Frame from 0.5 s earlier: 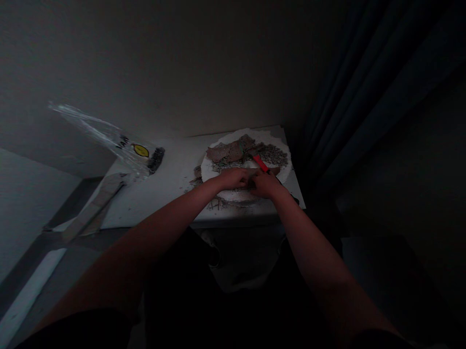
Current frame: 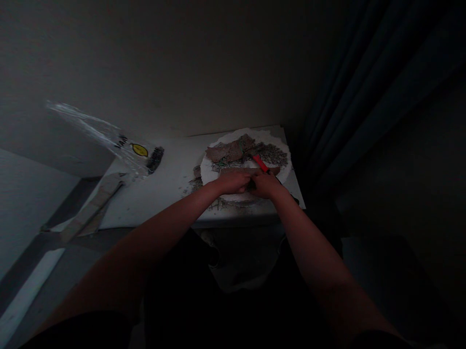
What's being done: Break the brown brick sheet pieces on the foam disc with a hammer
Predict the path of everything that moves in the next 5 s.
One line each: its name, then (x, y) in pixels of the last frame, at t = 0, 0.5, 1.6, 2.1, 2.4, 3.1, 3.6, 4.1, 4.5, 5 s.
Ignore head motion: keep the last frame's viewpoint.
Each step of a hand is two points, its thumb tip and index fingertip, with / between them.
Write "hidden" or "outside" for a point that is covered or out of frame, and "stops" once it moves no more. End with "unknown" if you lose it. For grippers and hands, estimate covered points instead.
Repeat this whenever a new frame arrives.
left hand: (245, 187)/(249, 186) (245, 187)/(247, 187) (230, 152)/(229, 150) (203, 194)/(201, 195) (232, 183)/(236, 179) (251, 188)/(249, 190) (253, 189)/(260, 181) (252, 189)/(260, 182) (248, 188)/(249, 189) (247, 186)/(248, 187)

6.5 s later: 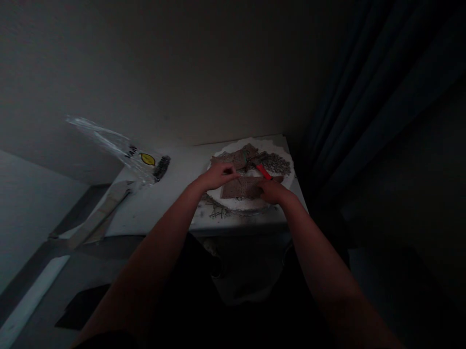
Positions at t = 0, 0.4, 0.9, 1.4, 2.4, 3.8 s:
left hand: (238, 177)/(234, 179) (209, 202)/(205, 205) (251, 194)/(253, 194) (251, 197)/(252, 197) (251, 195)/(253, 194) (253, 187)/(254, 186)

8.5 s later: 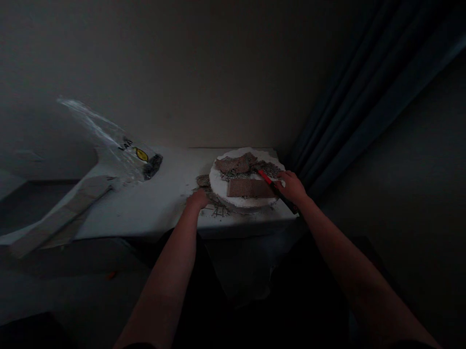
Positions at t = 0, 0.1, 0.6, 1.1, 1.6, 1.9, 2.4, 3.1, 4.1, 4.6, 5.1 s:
red and black claw hammer: (269, 181) (269, 181) (269, 181) (269, 181) (269, 181) (269, 181) (267, 179) (292, 158) (279, 170) (273, 175) (275, 174)
right hand: (277, 182)/(275, 179) (275, 185)/(274, 183) (267, 185)/(266, 179) (268, 187)/(266, 182) (272, 187)/(271, 182) (272, 187)/(272, 183) (273, 190)/(273, 184) (286, 179)/(287, 170) unknown

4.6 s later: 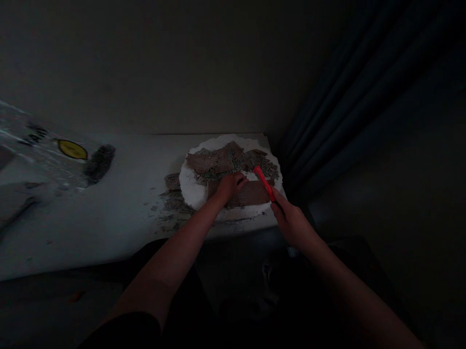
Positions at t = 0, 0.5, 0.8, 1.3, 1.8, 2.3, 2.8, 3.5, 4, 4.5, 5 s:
red and black claw hammer: (264, 181) (267, 180) (268, 179) (263, 184) (261, 188) (263, 181) (265, 182) (263, 184) (260, 189) (259, 191) (264, 189)
left hand: (246, 181)/(245, 184) (246, 181)/(245, 184) (247, 181)/(246, 183) (246, 181)/(245, 184) (246, 181)/(245, 183) (247, 182)/(245, 184) (246, 181)/(245, 183) (248, 191)/(242, 175) (247, 193)/(243, 175) (247, 193)/(244, 177) (245, 189)/(242, 172)

